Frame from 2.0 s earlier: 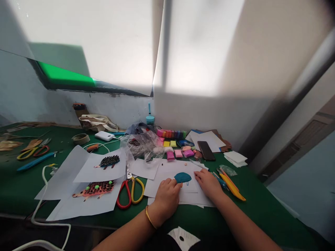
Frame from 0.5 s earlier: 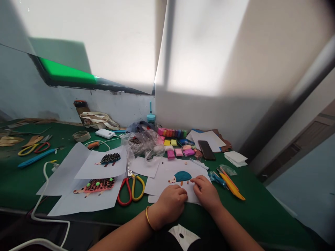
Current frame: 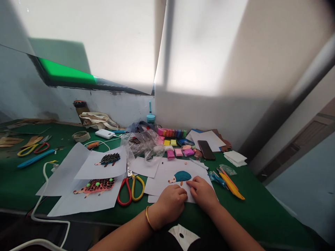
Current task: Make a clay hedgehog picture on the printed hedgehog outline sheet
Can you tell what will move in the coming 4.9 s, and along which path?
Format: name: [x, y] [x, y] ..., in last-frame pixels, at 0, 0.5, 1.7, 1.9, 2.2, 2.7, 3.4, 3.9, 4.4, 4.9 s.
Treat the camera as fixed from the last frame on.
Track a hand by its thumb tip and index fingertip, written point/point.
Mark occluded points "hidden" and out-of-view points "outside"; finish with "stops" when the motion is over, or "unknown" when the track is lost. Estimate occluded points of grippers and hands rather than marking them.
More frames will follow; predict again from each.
left hand: [183, 202]/[187, 203] [183, 202]/[188, 203] [191, 196]/[189, 184] [189, 196]/[188, 187] [189, 197]/[188, 188] [189, 197]/[188, 188] [189, 196]/[190, 185] [188, 197]/[190, 187] stops

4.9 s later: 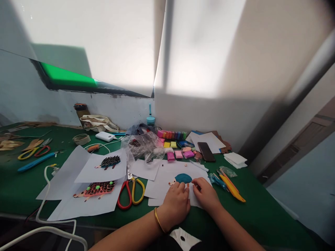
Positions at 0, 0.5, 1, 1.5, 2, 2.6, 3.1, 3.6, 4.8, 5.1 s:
left hand: [189, 200]/[190, 191] [189, 199]/[191, 189] [188, 199]/[189, 195] [188, 199]/[189, 193] [188, 199]/[189, 193] [188, 201]/[186, 199] [188, 201]/[186, 199] [187, 202]/[187, 200] [186, 204]/[187, 193] [185, 205]/[188, 192]
right hand: [195, 185]/[191, 183] [194, 188]/[186, 182] [197, 186]/[191, 180] [193, 188]/[187, 185] [192, 191]/[187, 189] [194, 185]/[189, 186] [193, 187]/[187, 185] [193, 190]/[188, 185] [193, 191]/[188, 182] [189, 193]/[183, 188]

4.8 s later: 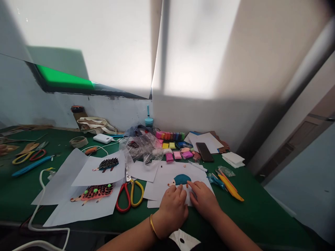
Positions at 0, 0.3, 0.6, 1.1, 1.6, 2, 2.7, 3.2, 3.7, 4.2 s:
left hand: [185, 205]/[186, 194] [184, 206]/[187, 193] [184, 207]/[187, 195] [182, 206]/[182, 199] [182, 205]/[182, 199] [182, 204]/[182, 199] [182, 205]/[182, 200] [182, 205]/[182, 199] [183, 205]/[185, 191] [183, 205]/[184, 191]
right hand: [192, 192]/[187, 182] [188, 194]/[182, 189] [187, 195]/[181, 189] [187, 197]/[180, 189] [187, 197]/[180, 190] [186, 197]/[180, 189] [185, 195]/[179, 189] [187, 193]/[180, 185] [194, 188]/[186, 183] [193, 192]/[185, 186]

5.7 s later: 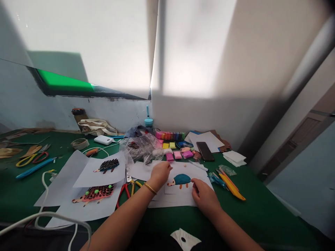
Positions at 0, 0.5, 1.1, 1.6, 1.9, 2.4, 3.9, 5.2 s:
small dark clay lump: [171, 166] [185, 186] [187, 187] [186, 186] hidden hidden [162, 176] [162, 176]
left hand: [171, 168]/[170, 170] [188, 183]/[184, 191] [187, 186]/[186, 193] [189, 187]/[186, 193] [170, 180]/[172, 180] [170, 186]/[173, 185] [187, 211]/[186, 205] [186, 211]/[186, 205]
right hand: [194, 187]/[190, 181] [186, 189]/[184, 192] [189, 188]/[187, 193] [190, 187]/[190, 193] [191, 185]/[189, 188] [188, 182]/[186, 185] [203, 190]/[195, 185] [203, 191]/[196, 187]

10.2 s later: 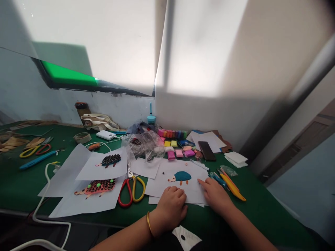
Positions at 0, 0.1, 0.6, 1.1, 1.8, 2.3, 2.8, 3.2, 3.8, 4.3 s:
right hand: [208, 189]/[199, 179] [210, 188]/[201, 178] [209, 191]/[200, 186] [209, 193]/[201, 191] [208, 192]/[201, 191] [209, 190]/[201, 186] [209, 191]/[201, 189] [208, 188]/[203, 186] [205, 187]/[203, 190] [189, 185]/[186, 189]

